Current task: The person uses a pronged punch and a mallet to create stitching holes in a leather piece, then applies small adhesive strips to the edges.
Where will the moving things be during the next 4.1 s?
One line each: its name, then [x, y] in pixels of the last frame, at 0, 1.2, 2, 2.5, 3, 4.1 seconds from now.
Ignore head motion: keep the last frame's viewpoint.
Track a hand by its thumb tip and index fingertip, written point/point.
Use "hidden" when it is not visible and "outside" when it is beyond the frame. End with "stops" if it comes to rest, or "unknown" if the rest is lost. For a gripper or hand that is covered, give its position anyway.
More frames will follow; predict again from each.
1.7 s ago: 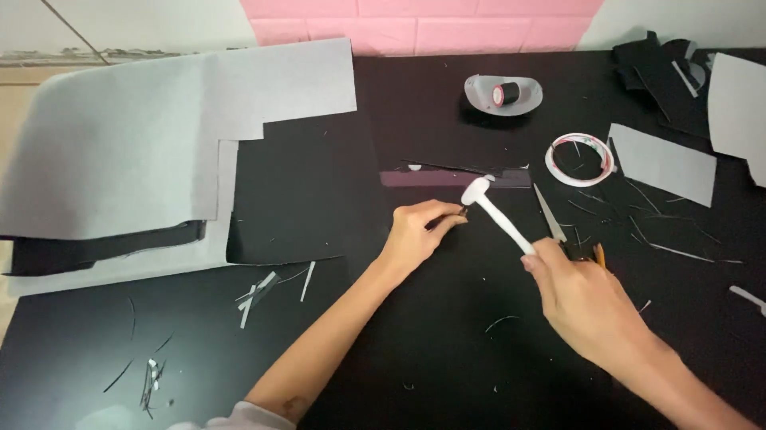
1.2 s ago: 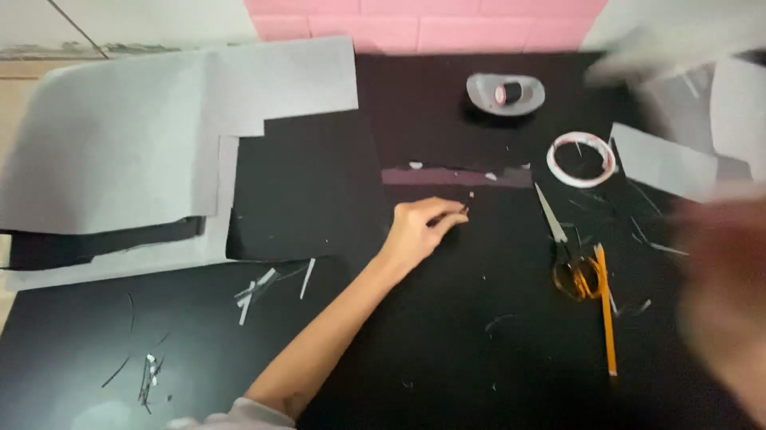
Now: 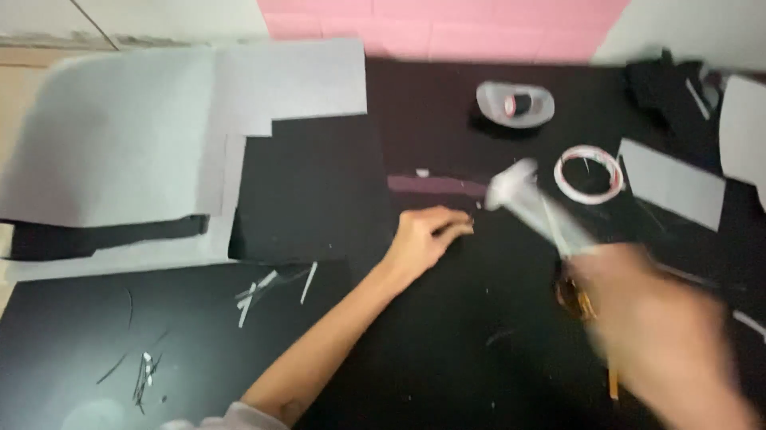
white mallet: [545, 217] [519, 195] stops
left hand: [469, 222]/[469, 215] [464, 233]/[469, 226] [445, 258]/[450, 244] [435, 261]/[448, 245] stops
right hand: [546, 270]/[554, 280] [460, 227]/[457, 215] [464, 229]/[461, 220] stops

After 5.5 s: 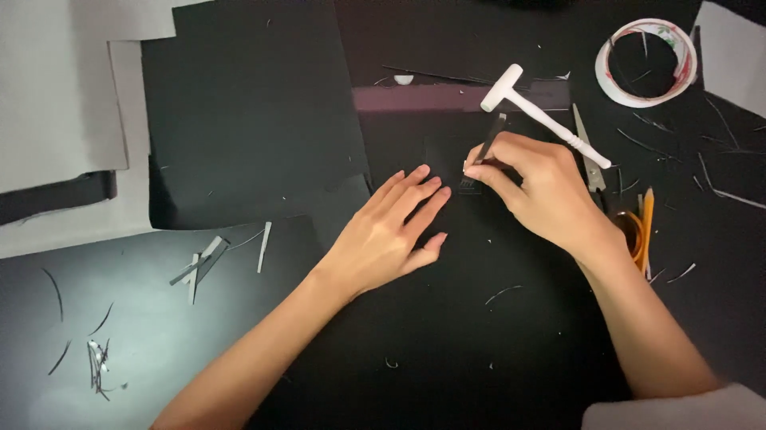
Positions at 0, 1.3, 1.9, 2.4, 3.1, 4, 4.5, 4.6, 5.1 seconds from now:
metal pronged punch: [487, 142] [488, 148] [484, 151] [478, 153] [482, 159] [516, 180] [542, 184] [545, 182] [537, 193]
small black leather piece with white tape: [458, 170] [458, 170] [458, 170] [458, 170] [451, 169] [452, 202] stops
left hand: [446, 236]/[449, 196] [436, 226]/[443, 197] [437, 225]/[443, 198] [437, 225]/[443, 198] [435, 221]/[445, 190] [468, 269]/[473, 236] [464, 264]/[473, 233] stops
right hand: [468, 165]/[470, 168] [468, 170]/[471, 167] [468, 170]/[469, 170] [468, 171]/[470, 171] [469, 175]/[465, 176] [486, 192]/[490, 186] [500, 190]/[501, 184] [503, 190]/[504, 184] [494, 201]/[500, 190]

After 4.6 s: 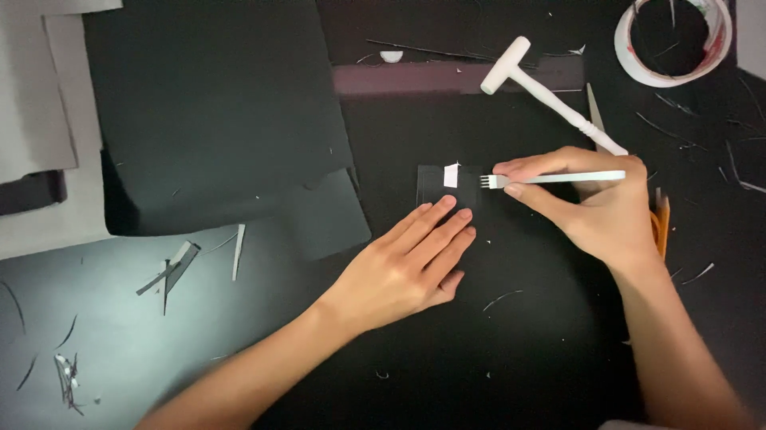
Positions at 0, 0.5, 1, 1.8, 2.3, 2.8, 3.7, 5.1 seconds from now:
metal pronged punch: [554, 178] [544, 191] [544, 195] [545, 195] [542, 191] [529, 186] [517, 180] [478, 170]
left hand: [459, 266]/[471, 234] [462, 263]/[470, 230] [460, 256]/[472, 226] [461, 257]/[472, 226] [461, 257]/[471, 227] [458, 261]/[470, 230] [457, 262]/[469, 231] [483, 186]/[482, 178]
right hand: [505, 187]/[507, 180] [494, 199]/[502, 187] [496, 200]/[507, 189] [495, 202]/[505, 187] [492, 199]/[500, 185] [489, 191]/[494, 184] [487, 188]/[488, 192] [541, 168]/[540, 149]

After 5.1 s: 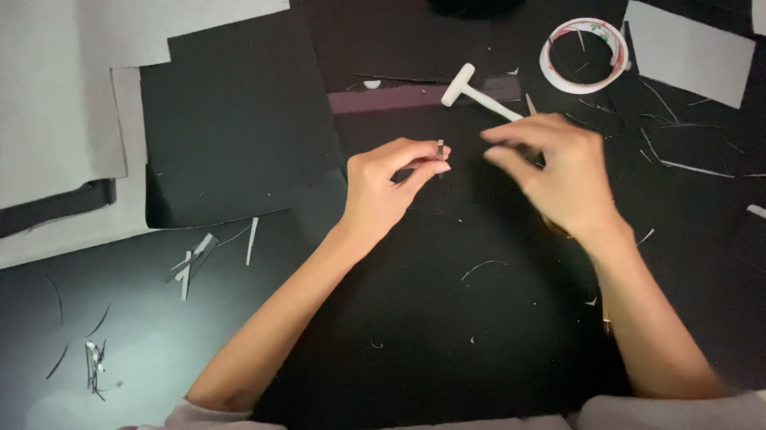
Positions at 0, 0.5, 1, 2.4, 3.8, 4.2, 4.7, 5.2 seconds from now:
white mallet: [491, 104] [491, 104] [491, 104] [491, 104] [521, 153] [524, 148] [596, 127] [653, 110]
metal pronged punch: [440, 152] [454, 157] [461, 174] [454, 152] [453, 151] [456, 147] [454, 146] [456, 162]
left hand: [446, 165]/[443, 157] [437, 186]/[438, 159] [432, 187]/[434, 165] [451, 169]/[451, 163] stops
right hand: [491, 151]/[487, 136] [450, 161]/[446, 154] [454, 171]/[454, 168] [496, 137]/[508, 94] [558, 210]/[565, 213] [584, 212]/[593, 218] [739, 237]/[727, 251] [655, 196]/[670, 178]

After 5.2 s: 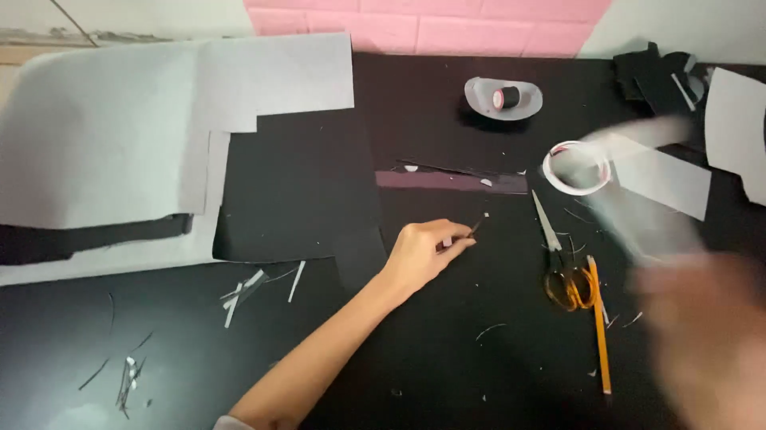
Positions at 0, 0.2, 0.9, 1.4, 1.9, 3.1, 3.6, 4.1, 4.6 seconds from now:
white mallet: [634, 203] [532, 228] [526, 205] [522, 186] [488, 215] stops
metal pronged punch: [476, 227] [473, 218] [473, 219] [474, 224] [473, 229] [515, 225] [479, 239] [497, 227] [487, 228]
left hand: [470, 236]/[470, 229] [470, 231]/[467, 227] [469, 237]/[468, 233] [470, 234]/[470, 231] [468, 240]/[471, 241] [463, 325]/[454, 320] [454, 297]/[456, 264] [442, 289]/[455, 263] [444, 287]/[454, 262]
right hand: [642, 274]/[653, 260] [614, 323]/[617, 293] [531, 287]/[553, 297] [540, 212]/[550, 219] [467, 243]/[465, 215] [488, 232]/[488, 227] [466, 250]/[461, 244] [477, 239]/[471, 239] [473, 241]/[468, 240]

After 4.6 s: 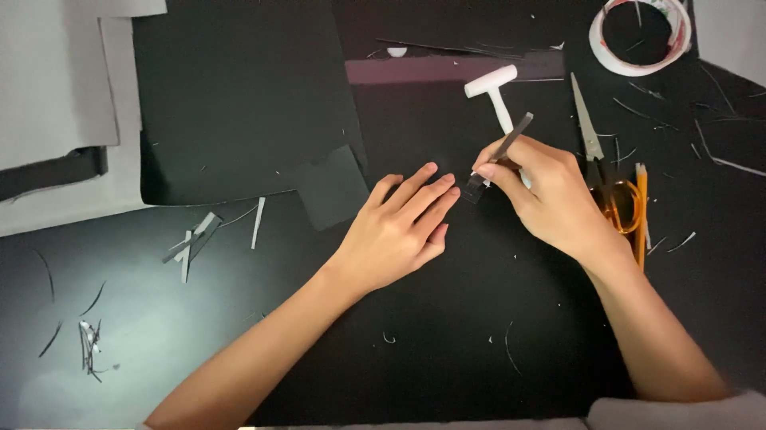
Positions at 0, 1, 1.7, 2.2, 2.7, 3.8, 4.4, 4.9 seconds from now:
white mallet: [506, 123] [506, 123] [506, 123] [506, 123] [506, 123] [506, 123] [644, 136] [624, 156]
metal pronged punch: [504, 146] [498, 150] [498, 154] [497, 156] [503, 158] [488, 164] [490, 164] [491, 170]
left hand: [444, 224]/[457, 192] [442, 223]/[457, 192] [442, 221]/[457, 192] [439, 219]/[456, 195] [434, 215]/[452, 192] [489, 172]/[496, 165] [485, 176]/[490, 169] [485, 182]/[492, 169]
right hand: [483, 163]/[476, 163] [478, 165]/[473, 162] [477, 169]/[473, 165] [474, 170]/[471, 166] [476, 172]/[471, 166] [517, 148]/[527, 130] [644, 193]/[643, 182] [687, 234]/[663, 218]

